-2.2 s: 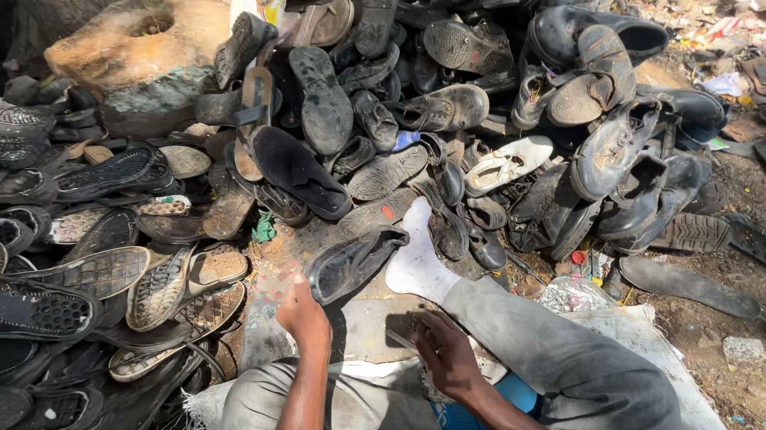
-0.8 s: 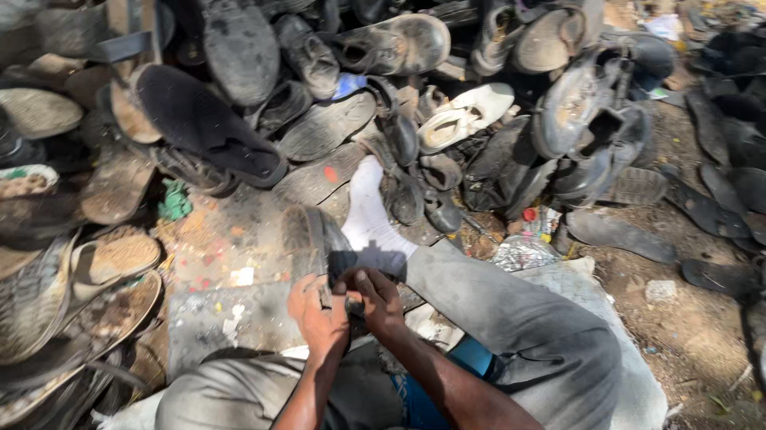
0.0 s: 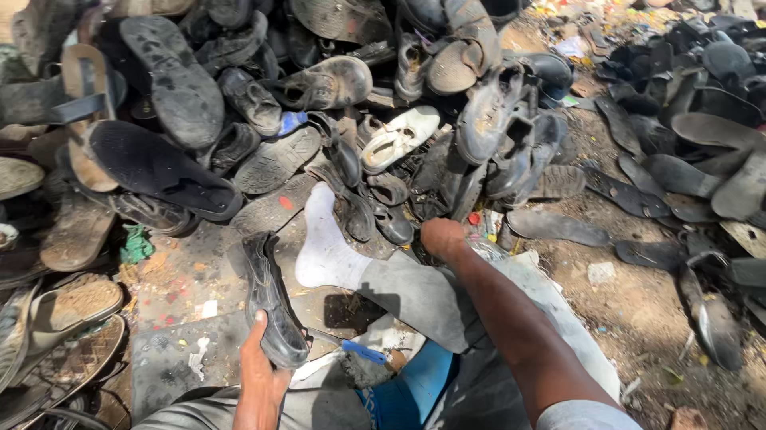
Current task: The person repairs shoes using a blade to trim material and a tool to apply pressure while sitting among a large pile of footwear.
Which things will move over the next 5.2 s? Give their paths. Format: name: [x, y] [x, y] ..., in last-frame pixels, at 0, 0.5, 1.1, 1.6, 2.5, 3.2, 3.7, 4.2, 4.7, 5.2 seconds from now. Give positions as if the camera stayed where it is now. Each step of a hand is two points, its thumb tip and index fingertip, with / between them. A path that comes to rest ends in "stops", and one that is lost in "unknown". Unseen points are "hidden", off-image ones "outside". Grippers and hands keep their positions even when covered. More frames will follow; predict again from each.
black leather shoe: [270, 299] [265, 295] [262, 287] [257, 292] [276, 294] [231, 303] [217, 289] [245, 301] [195, 295] [292, 345]
black-handled screwdriver: hidden hidden [351, 352] [335, 374] [324, 364] [371, 313] [402, 280] [417, 273] [430, 268] [443, 262]
left hand: [257, 312]/[281, 309] [262, 310]/[273, 303] [255, 301]/[260, 293] [242, 307]/[264, 304] [271, 314]/[286, 304] [213, 303]/[200, 286] [171, 282]/[189, 292] [204, 303]/[215, 304] [127, 242]/[140, 273] [145, 223]/[157, 254]
right hand: [431, 236]/[431, 238] [442, 219]/[447, 186] [359, 363]/[354, 351] [336, 391]/[336, 371] [324, 385]/[324, 361] [267, 335]/[272, 345] [385, 295]/[390, 275] [240, 304]/[260, 319] [180, 316]/[199, 324] [337, 368]/[340, 363]

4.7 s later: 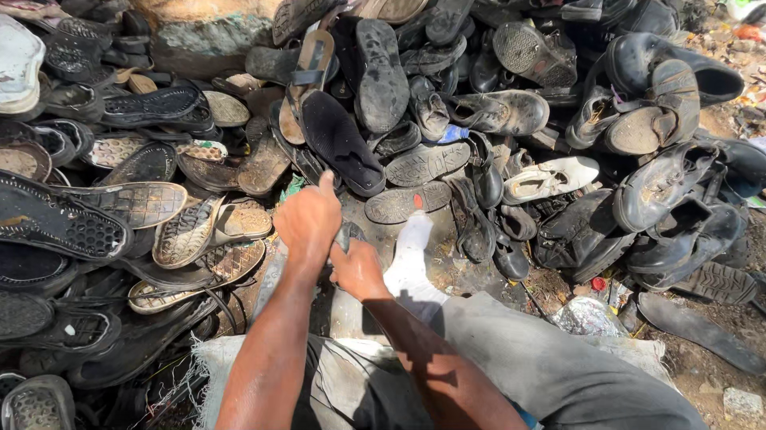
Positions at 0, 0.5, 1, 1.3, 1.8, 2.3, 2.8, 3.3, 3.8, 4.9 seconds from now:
black leather shoe: [347, 236] [387, 316] [433, 344] [442, 360] outside hidden hidden hidden hidden hidden
pale shoe sole: hidden [335, 249] [319, 257] [220, 201] hidden hidden hidden hidden hidden hidden
blue-handled knife: [443, 344] [443, 344] [443, 344] [443, 344] [443, 344] [443, 344] [443, 344] [417, 347] [429, 347] [415, 305]
dusty grey sandal: [473, 227] [473, 227] [473, 227] [473, 227] [473, 227] [483, 216] [380, 256] [368, 276] [379, 271] [379, 278]
left hand: [328, 176]/[319, 203] [318, 172]/[314, 199] [305, 187]/[287, 204] [211, 188]/[203, 184] [350, 248]/[347, 246] [380, 266]/[371, 264] [337, 237]/[330, 232] [354, 286]/[338, 285] [361, 280]/[359, 280] [384, 295]/[376, 292]
right hand: [331, 248]/[336, 261] [420, 353]/[422, 351] [471, 368]/[470, 364] [495, 374]/[489, 365] [739, 325]/[706, 320] [487, 243]/[510, 247] [424, 274]/[422, 280] [441, 350]/[445, 336] [436, 364]/[443, 355] [416, 320]/[420, 307]

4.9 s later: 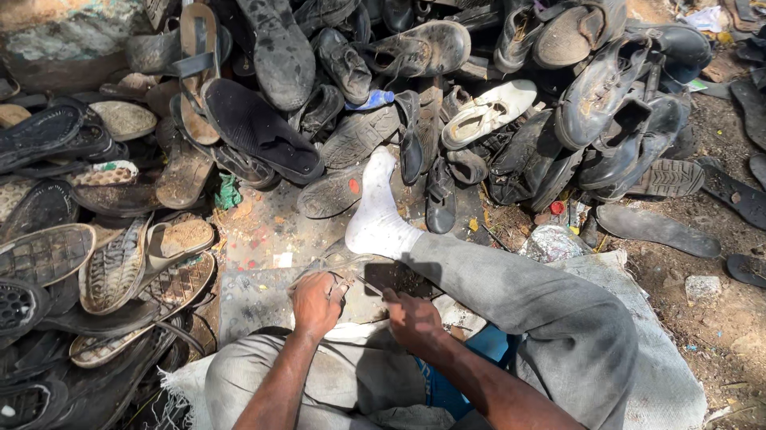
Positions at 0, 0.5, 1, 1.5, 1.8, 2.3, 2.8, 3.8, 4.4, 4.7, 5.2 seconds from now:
blue-handled knife: [377, 291] [366, 304] [366, 312] [379, 333] [382, 323] [398, 341] [425, 326] [430, 315] [415, 309] [407, 306] [388, 305]
dusty grey sandal: [335, 272] [340, 269] [347, 269] [358, 272] [363, 270] [373, 268] [392, 265] [413, 276] [377, 290] [382, 273] [354, 262]
left hand: [341, 291]/[332, 291] [341, 282]/[335, 284] [352, 282]/[347, 291] [366, 283]/[362, 289] [368, 275]/[364, 281] [389, 313]/[385, 302] [428, 285]/[421, 285] [420, 309]/[427, 295] [388, 273]/[385, 266] [387, 271]/[383, 264] [373, 263]/[369, 260]
right hand: [382, 305]/[384, 290] [366, 317]/[365, 315] [363, 326]/[363, 335] [377, 342]/[381, 347] [377, 343]/[378, 343] [392, 358]/[390, 367] [417, 335]/[418, 331] [415, 322]/[418, 319] [394, 283]/[399, 284] [404, 307]/[410, 302] [388, 314]/[389, 317]

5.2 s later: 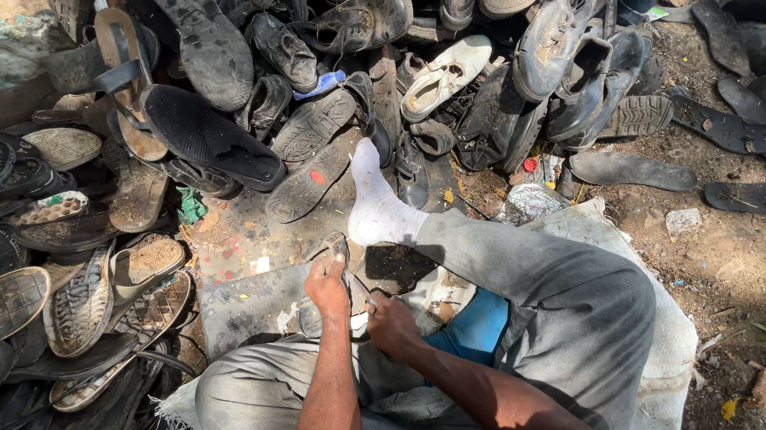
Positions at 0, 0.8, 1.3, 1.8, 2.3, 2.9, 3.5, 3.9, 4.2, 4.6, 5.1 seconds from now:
blue-handled knife: [364, 295] [371, 301] [368, 307] [370, 314] [374, 322] [379, 321] [395, 342] [392, 351] [363, 286] [367, 300] [374, 321]
dusty grey sandal: [329, 257] [326, 274] [331, 254] [329, 275] [338, 273] [341, 251] [340, 266] [295, 301] [326, 292] [326, 290] [315, 313]
left hand: [342, 256]/[338, 253] [313, 260]/[314, 253] [343, 263]/[329, 257] [337, 267]/[332, 267] [329, 262]/[334, 258] [367, 280]/[343, 263] [352, 267]/[355, 259] [320, 284]/[309, 286] [346, 305]/[329, 309] [338, 311]/[330, 309] [343, 329]/[317, 332]
right hand: [368, 304]/[370, 306] [381, 316]/[380, 315] [370, 325]/[380, 331] [367, 289]/[373, 293] [378, 332]/[382, 337] [387, 336]/[385, 341] [395, 356]/[392, 357] [397, 367]/[397, 373] [380, 296]/[374, 287] [364, 289]/[352, 276] [394, 335]/[382, 326]

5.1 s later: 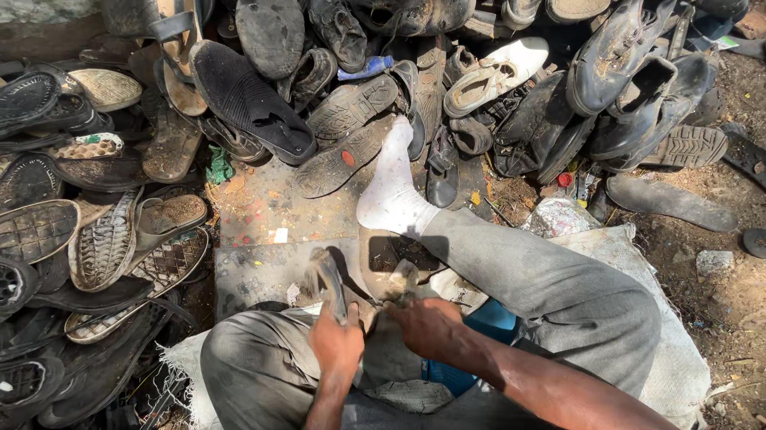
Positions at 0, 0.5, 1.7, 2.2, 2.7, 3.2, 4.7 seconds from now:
blue-handled knife: [385, 303] [415, 288] [421, 290] [409, 288] [392, 296] [413, 264] [416, 264]
dusty grey sandal: [330, 284] [329, 245] [363, 246] [365, 257] hidden hidden hidden
grey shoe with red sole label: [341, 160] [341, 160] [341, 160] [341, 160] [341, 160] [341, 160] [346, 235]
left hand: [355, 305]/[329, 303] [347, 268]/[319, 255] [388, 283]/[364, 254] [354, 279]/[353, 256] [596, 309]/[575, 246] [344, 264]/[340, 275] [336, 256]/[332, 219]
right hand: [404, 320]/[392, 310] [428, 317]/[433, 316] [447, 323]/[438, 304] [422, 300]/[415, 298] [410, 292]/[402, 279] [428, 278]/[425, 263] [433, 286]/[426, 267]

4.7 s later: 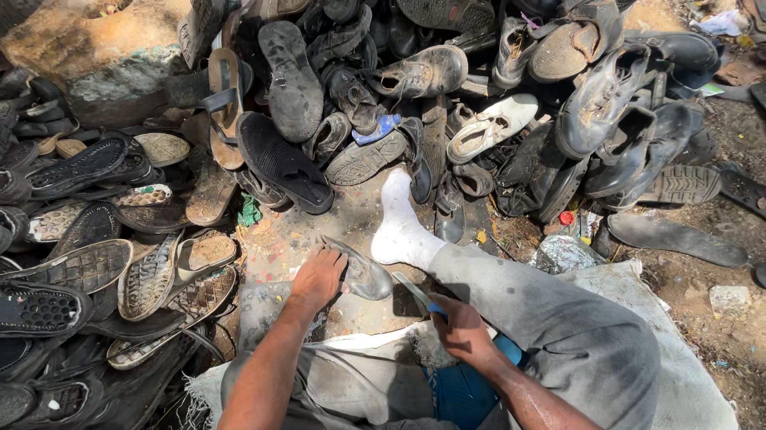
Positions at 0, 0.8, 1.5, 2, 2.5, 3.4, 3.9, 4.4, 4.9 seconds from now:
blue-handled knife: [421, 296] [392, 334] hidden hidden [382, 302] [405, 332] [405, 325] [427, 311] [392, 300]
grey shoe with red sole label: [357, 269] [351, 273] [351, 276] [350, 272] [358, 269] [398, 280] [404, 284] [405, 288] [367, 280]
left hand: [348, 290]/[345, 256] [364, 296]/[346, 284] [354, 302]/[350, 298] [354, 298]/[349, 299] [364, 296]/[361, 299] [394, 286]/[394, 286] [393, 306]/[399, 296] [398, 300]/[397, 299] [377, 271]/[374, 275]
right hand: [437, 318]/[431, 300] [409, 355]/[403, 330] [378, 317]/[368, 291] [377, 320]/[376, 307] [392, 316]/[394, 313] [406, 352]/[408, 351] [401, 331]/[401, 334] [425, 320]/[419, 313] [399, 322]/[396, 316]

